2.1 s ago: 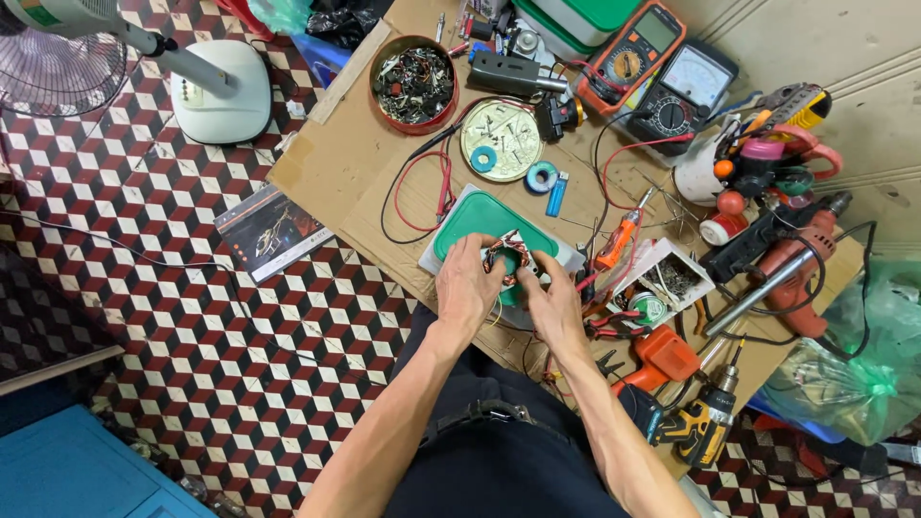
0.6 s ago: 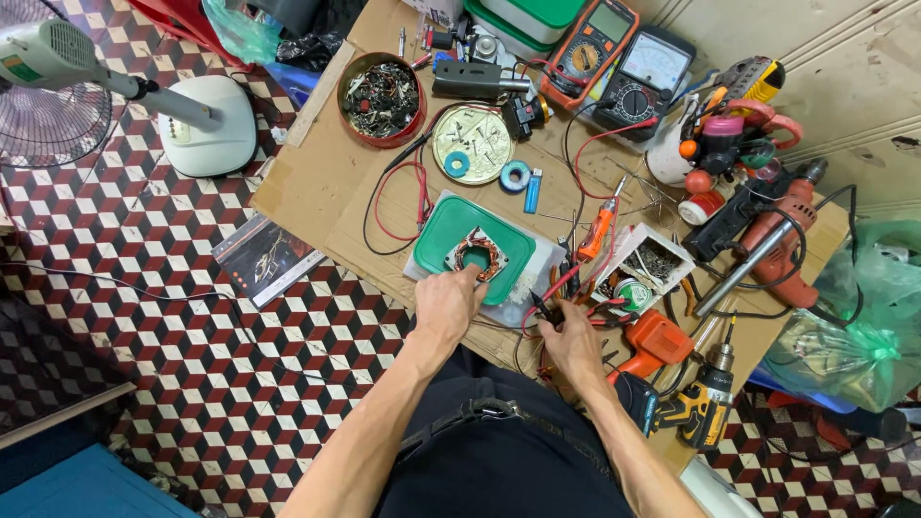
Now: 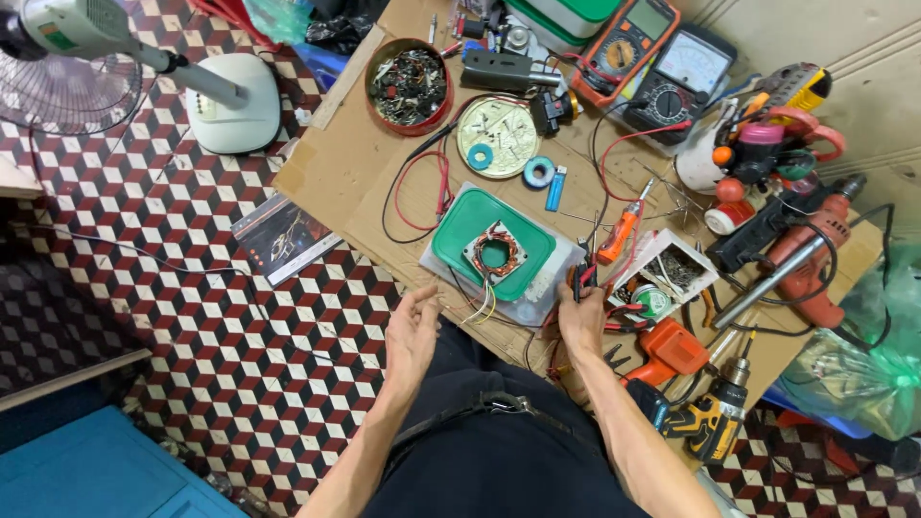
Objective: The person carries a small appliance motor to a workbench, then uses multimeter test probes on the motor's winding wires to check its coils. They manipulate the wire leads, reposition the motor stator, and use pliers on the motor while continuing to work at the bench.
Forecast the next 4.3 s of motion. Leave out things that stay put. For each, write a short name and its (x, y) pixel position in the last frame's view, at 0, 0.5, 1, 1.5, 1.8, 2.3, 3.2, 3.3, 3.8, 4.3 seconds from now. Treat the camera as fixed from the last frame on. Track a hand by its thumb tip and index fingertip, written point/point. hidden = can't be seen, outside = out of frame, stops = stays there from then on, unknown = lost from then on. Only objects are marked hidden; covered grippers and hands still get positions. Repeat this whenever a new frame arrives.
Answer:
red test probe of the analog multimeter: (577, 285) (529, 347) (414, 356) hidden hidden hidden hidden hidden hidden hidden
black test probe of the analog multimeter: (587, 281) (547, 344) (501, 341) (508, 332) (502, 336) stops
left hand: (435, 300)/(436, 290) (455, 345)/(466, 342) (409, 326)/(430, 313) (463, 341)/(462, 325) (465, 340)/(470, 330) (464, 340)/(469, 330) (460, 338)/(466, 331) (460, 338)/(466, 331) (459, 337)/(465, 328) (458, 332)/(464, 324)
right hand: (564, 285)/(581, 295) (545, 345)/(544, 361) (502, 356)/(497, 338) (511, 345)/(505, 322) (503, 349)/(495, 316) (504, 349)/(498, 316) (495, 346)/(487, 322) (497, 348)/(490, 316) (496, 349)/(489, 325) (501, 347)/(494, 325)

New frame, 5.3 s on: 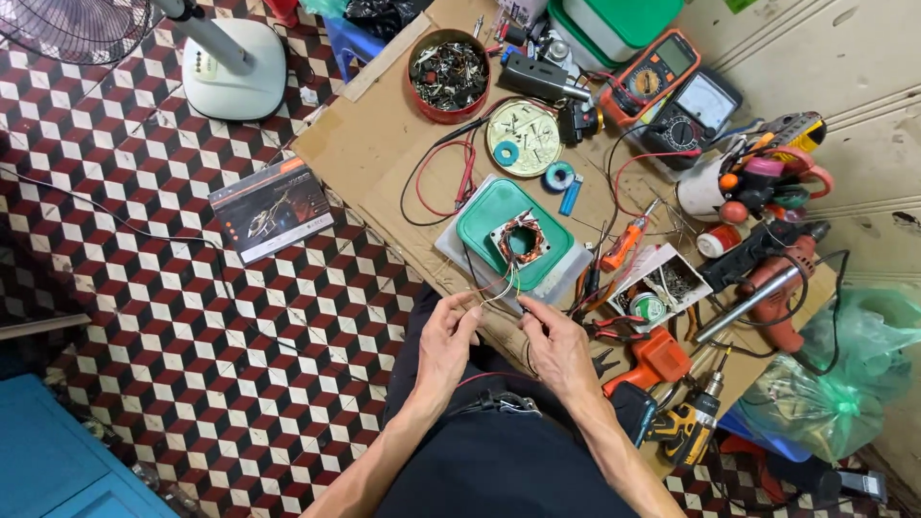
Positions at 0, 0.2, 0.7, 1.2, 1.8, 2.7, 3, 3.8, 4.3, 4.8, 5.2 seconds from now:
left hand: (478, 311)/(477, 299) (485, 318)/(483, 302) (488, 317)/(491, 301) (487, 311)/(491, 304) (487, 313)/(491, 305) (449, 308)/(449, 294) (447, 298)/(452, 288) (459, 297)/(466, 290) stops

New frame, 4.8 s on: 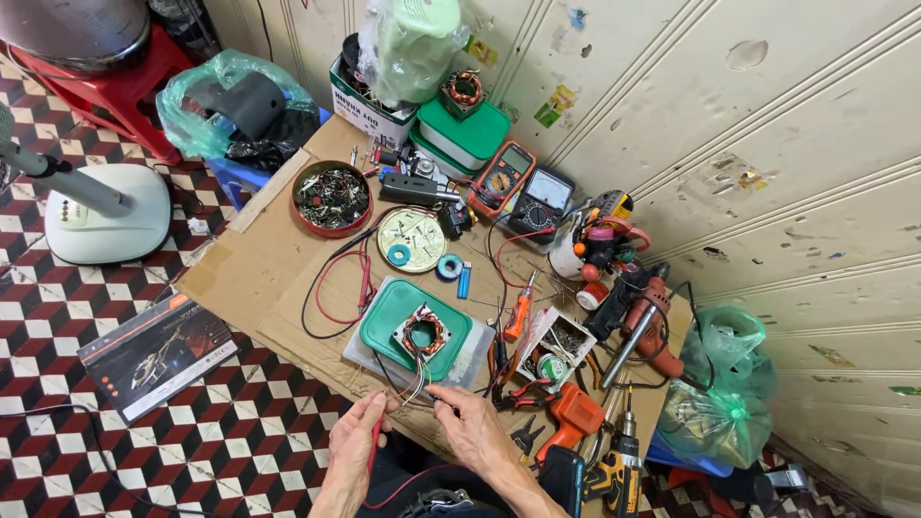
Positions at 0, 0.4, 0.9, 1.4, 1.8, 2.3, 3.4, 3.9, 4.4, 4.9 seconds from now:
red test probe of the analog multimeter: (376, 432) (375, 432) (374, 425) (372, 425) (372, 425) (371, 425) hidden hidden (355, 434) (444, 368)
black test probe of the analog multimeter: (432, 397) (431, 396) (431, 394) (431, 393) (430, 394) (430, 394) (428, 395) (426, 396) (425, 394) (466, 387)
left hand: (379, 398)/(389, 395) (379, 399)/(387, 395) (379, 396)/(388, 394) (378, 396)/(387, 395) (378, 397)/(385, 394) (377, 396)/(383, 391) (377, 400)/(383, 394) (378, 400)/(383, 393) (348, 402)/(356, 393) (424, 330)/(433, 325)
right hand: (438, 403)/(430, 388) (439, 401)/(431, 387) (438, 398)/(428, 384) (440, 398)/(429, 384) (440, 399)/(430, 386) (438, 398)/(427, 384) (434, 402)/(427, 387) (432, 402)/(425, 386) (430, 401)/(424, 387) (450, 388)/(441, 374)

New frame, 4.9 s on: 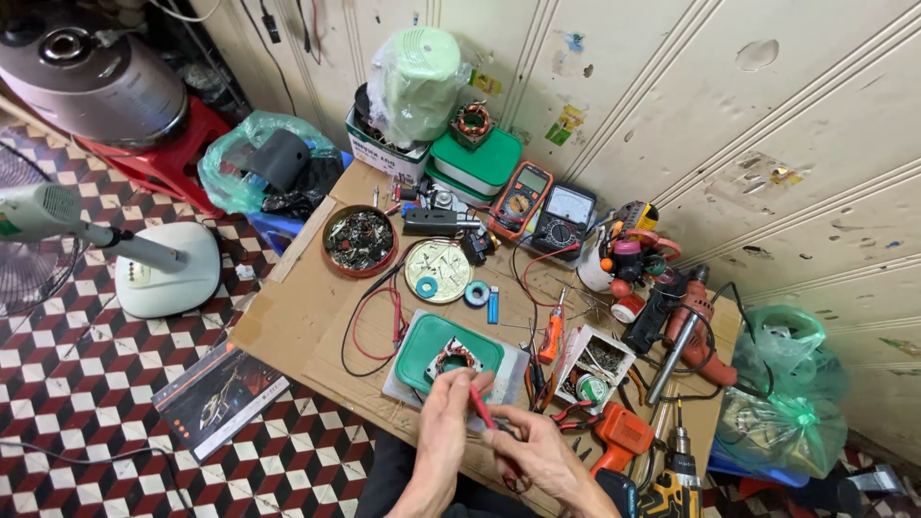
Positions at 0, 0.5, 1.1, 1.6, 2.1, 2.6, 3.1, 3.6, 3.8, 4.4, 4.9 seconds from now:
red test probe of the analog multimeter: (481, 406) (538, 350) stops
black test probe of the analog multimeter: (504, 427) (542, 370) stops
orange digital multimeter: (521, 200) (521, 200) (521, 200) (521, 200) (537, 213) (540, 211) (540, 211) (539, 209) (530, 212) stops
left hand: (456, 378)/(465, 369) (529, 201)/(529, 198) (544, 193)/(531, 192) (542, 189)/(536, 179) (509, 207)/(504, 175) (513, 207)/(511, 179) (514, 203)/(505, 184) (500, 204)/(497, 206) (511, 194)/(506, 201) (454, 236)/(464, 205) (359, 244)/(366, 269)
right hand: (486, 435)/(477, 417) (531, 341)/(545, 330) (523, 392)/(533, 391) (525, 374)/(532, 375) (533, 182)/(542, 193) (532, 192)/(540, 189) (540, 198)/(535, 188) (538, 190)/(539, 185) (547, 195)/(546, 195) (500, 230)/(486, 244) (537, 216)/(514, 225)

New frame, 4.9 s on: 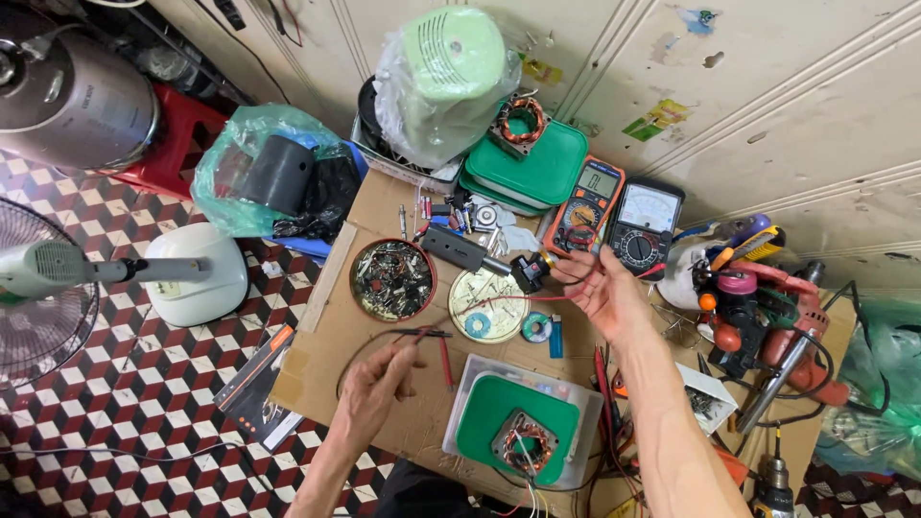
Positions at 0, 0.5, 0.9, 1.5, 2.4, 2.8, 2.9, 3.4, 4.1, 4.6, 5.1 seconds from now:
red test probe of the digital multimeter: (446, 363) (497, 177) (783, 343) (653, 501) outside outside outside (571, 513) stops
black test probe of the digital multimeter: (420, 332) (495, 347) (755, 383) (657, 490) outside (474, 507) (474, 511) outside (515, 511) (518, 508) (519, 505)
left hand: (408, 351)/(420, 370) (455, 207)/(516, 185) (577, 456)/(571, 429) outside outside outside outside outside outside outside outside
right hand: (608, 246)/(578, 254) (549, 381)/(514, 383) (858, 428)/(810, 412) outside outside outside outside outside outside stops

